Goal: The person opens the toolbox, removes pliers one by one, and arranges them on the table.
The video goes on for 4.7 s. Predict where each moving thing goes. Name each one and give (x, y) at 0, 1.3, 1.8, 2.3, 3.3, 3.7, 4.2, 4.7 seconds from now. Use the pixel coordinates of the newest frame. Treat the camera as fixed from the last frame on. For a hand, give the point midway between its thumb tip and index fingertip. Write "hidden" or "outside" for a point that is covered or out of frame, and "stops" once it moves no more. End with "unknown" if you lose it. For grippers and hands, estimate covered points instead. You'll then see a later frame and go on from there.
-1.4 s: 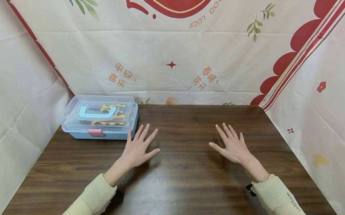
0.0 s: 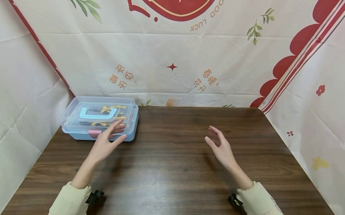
blue toolbox with clear lid: (100, 119) (100, 119) (100, 119) (100, 119) (101, 120) (104, 121) (110, 122) (119, 124)
left hand: (130, 127) (71, 118) (63, 118) (66, 119) (67, 119) (70, 121) (77, 124) (88, 126)
right hand: (214, 132) (174, 139) (162, 131) (146, 127) (134, 130) (138, 131) (146, 131) (156, 133)

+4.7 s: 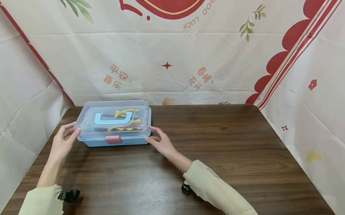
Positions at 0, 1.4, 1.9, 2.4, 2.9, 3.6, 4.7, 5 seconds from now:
blue toolbox with clear lid: (114, 124) (139, 127) (148, 128) (156, 129) (162, 131) (166, 136) (168, 144) (168, 146)
left hand: (83, 127) (109, 130) (119, 131) (127, 133) (133, 136) (135, 143) (135, 152) (135, 154)
right hand: (152, 132) (179, 134) (188, 134) (196, 135) (203, 137) (209, 144) (213, 154) (214, 156)

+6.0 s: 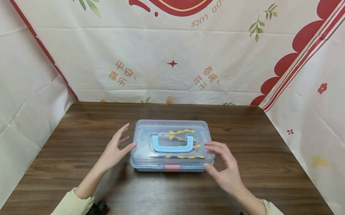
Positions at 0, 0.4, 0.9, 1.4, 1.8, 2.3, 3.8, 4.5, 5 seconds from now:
right hand: (209, 155) (178, 182) (175, 175) (178, 170) (179, 170) (180, 170) (182, 178) (183, 186) (181, 182)

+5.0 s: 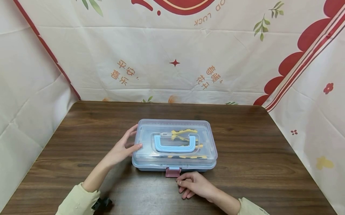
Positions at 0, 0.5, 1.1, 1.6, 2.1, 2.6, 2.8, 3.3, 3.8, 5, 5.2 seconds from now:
left hand: (146, 135) (146, 137) (142, 145) (142, 149) (146, 153) (147, 153) (148, 153) (146, 148) (146, 143) (145, 138) (145, 135)
right hand: (183, 182) (181, 188) (199, 169) (213, 152) stops

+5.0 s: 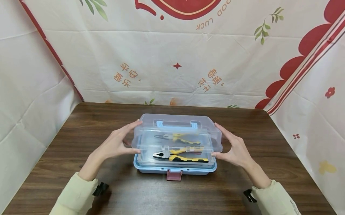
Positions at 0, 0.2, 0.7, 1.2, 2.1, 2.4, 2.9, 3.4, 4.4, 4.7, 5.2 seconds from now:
blue toolbox with clear lid: (176, 146) (176, 145) (176, 145) (176, 144) (176, 140) (176, 138) stops
left hand: (146, 138) (146, 135) (147, 128) (147, 120) (145, 110) (146, 107) (146, 107) (148, 108) stops
right hand: (219, 140) (219, 137) (219, 130) (219, 123) (220, 108) (219, 104) (219, 112) (216, 109) (213, 108) (212, 108) (211, 109)

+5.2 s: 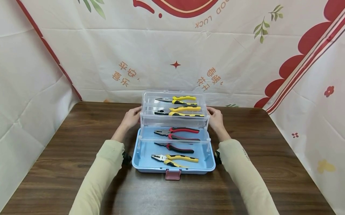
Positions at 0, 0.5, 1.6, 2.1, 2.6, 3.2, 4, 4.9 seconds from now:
left hand: (148, 108) (149, 110) (147, 111) (141, 119) (146, 134) (147, 137) stops
right hand: (210, 108) (209, 111) (211, 112) (226, 104) (227, 92) (204, 81) (181, 89) (177, 95)

